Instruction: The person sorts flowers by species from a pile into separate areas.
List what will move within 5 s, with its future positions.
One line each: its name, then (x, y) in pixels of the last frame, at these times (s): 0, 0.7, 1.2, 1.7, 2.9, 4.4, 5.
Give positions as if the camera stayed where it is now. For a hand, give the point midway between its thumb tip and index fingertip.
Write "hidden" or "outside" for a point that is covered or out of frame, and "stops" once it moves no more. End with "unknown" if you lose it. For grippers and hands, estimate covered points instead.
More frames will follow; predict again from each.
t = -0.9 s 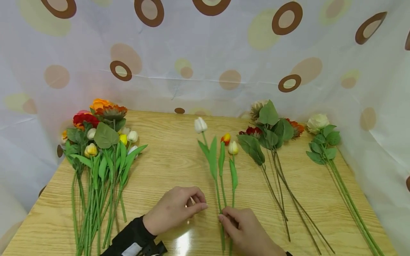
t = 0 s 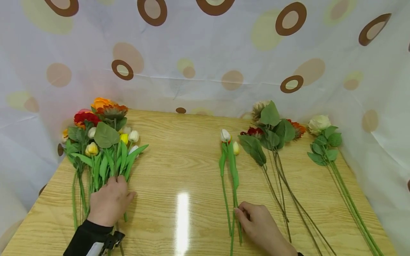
white tulip: (234, 181) (222, 183) stops
pale blue tulip: (126, 174) (133, 188) (158, 189) (198, 194) (233, 188) stops
orange sunflower: (114, 160) (114, 160) (114, 160) (114, 160) (114, 160) (198, 160) (255, 147)
left hand: (138, 189) (144, 182) (169, 179) (203, 193) (142, 189) (210, 203) (162, 189)
right hand: (238, 211) (238, 215) (237, 214) (216, 227) (237, 213) (211, 230) (254, 204)

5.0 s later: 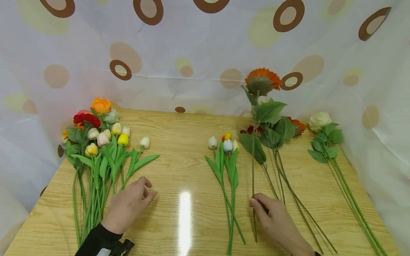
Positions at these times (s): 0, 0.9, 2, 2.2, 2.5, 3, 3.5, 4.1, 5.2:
orange sunflower: (254, 146) (259, 159) stops
white tulip: hidden hidden (147, 167) (153, 160) (166, 155) (200, 160) (213, 165) (233, 175) (229, 178)
white tulip: (128, 176) (128, 176) (142, 168) (145, 156) (154, 169) (154, 169) (154, 169) (154, 169) (158, 178)
left hand: (162, 189) (127, 193) (153, 185) (158, 184) (167, 186) (205, 204) (220, 212) (167, 181) (160, 191)
right hand: (254, 202) (273, 204) (270, 204) (270, 204) (273, 197) (226, 216) (219, 228) (238, 218) (235, 218)

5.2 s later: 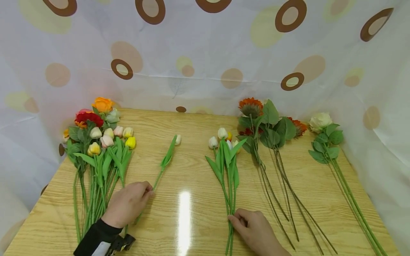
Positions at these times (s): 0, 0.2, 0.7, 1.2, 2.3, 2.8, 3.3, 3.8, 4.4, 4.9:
white tulip: (160, 177) (172, 172) (202, 173) (199, 174) (224, 177) (221, 179) stops
pale pink tulip: (122, 178) (122, 178) (122, 178) (122, 178) (128, 177) (146, 170) (194, 181) (214, 187) (237, 180) (235, 186)
left hand: (161, 191) (171, 191) (210, 204) (213, 201) (138, 189) (156, 181) (202, 199) (220, 207) (163, 176) (127, 188)
right hand: (236, 218) (236, 218) (218, 227) (220, 227) (238, 219) (237, 219) (219, 224) (219, 230) (240, 215) (238, 216)

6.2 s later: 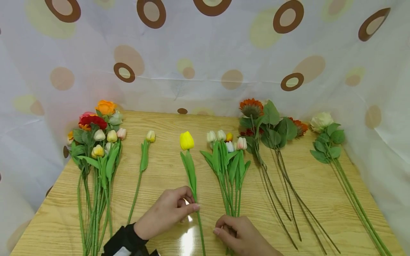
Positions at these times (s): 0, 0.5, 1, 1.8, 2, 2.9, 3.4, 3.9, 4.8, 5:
bright yellow tulip: (195, 196) (213, 191) (236, 179) (230, 185) stops
pale yellow tulip: (140, 178) (140, 178) (140, 178) (146, 178) (161, 173) (201, 176) (222, 167) (234, 170) (236, 178) (235, 178)
left hand: (202, 202) (207, 196) (158, 182) (152, 191) (164, 189) (219, 204) (198, 193) (150, 175) (111, 182) (114, 178)
right hand: (221, 227) (226, 225) (240, 211) (239, 212) (238, 212) (221, 229) (234, 219) (241, 213) (241, 217) (241, 219)

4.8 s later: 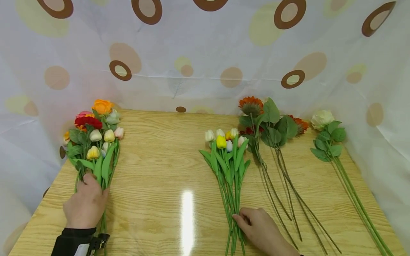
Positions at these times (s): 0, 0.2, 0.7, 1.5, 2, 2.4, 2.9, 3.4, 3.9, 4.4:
yellow tulip with orange streaks: (98, 185) (100, 185) (128, 184) (207, 201) (227, 189) (235, 190) stops
white tulip: (97, 172) (97, 172) (97, 172) (97, 172) (97, 172) (97, 172) (104, 176) (112, 173) (149, 168) (205, 184)
red carnation: (92, 164) (92, 164) (92, 164) (92, 164) (92, 164) (92, 164) (92, 164) (101, 163) (111, 169) (111, 169)
left hand: (109, 183) (111, 179) (141, 177) (214, 206) (193, 192) (140, 176) (115, 193) (123, 185) (158, 184) (211, 204)
right hand: (241, 218) (241, 219) (244, 214) (216, 233) (231, 218) (239, 210) (238, 212) (239, 209) (234, 210) (219, 227)

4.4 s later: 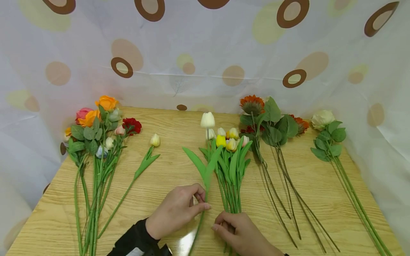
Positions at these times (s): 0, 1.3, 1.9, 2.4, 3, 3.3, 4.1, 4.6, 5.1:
white tulip: (207, 181) (236, 181) (240, 181) stops
pale yellow tulip: (133, 181) (133, 181) (142, 181) (184, 181) (209, 182) (222, 175) (234, 181) stops
red carnation: (112, 166) (112, 166) (112, 166) (112, 166) (112, 166) (112, 166) (112, 166) (115, 165) (167, 161)
left hand: (212, 201) (133, 188) (147, 191) (189, 199) (218, 208) (199, 194) (114, 181) (120, 180) (166, 185)
right hand: (219, 225) (238, 217) (235, 215) (223, 221) (220, 230) (229, 221) (240, 214) (239, 215) (234, 215)

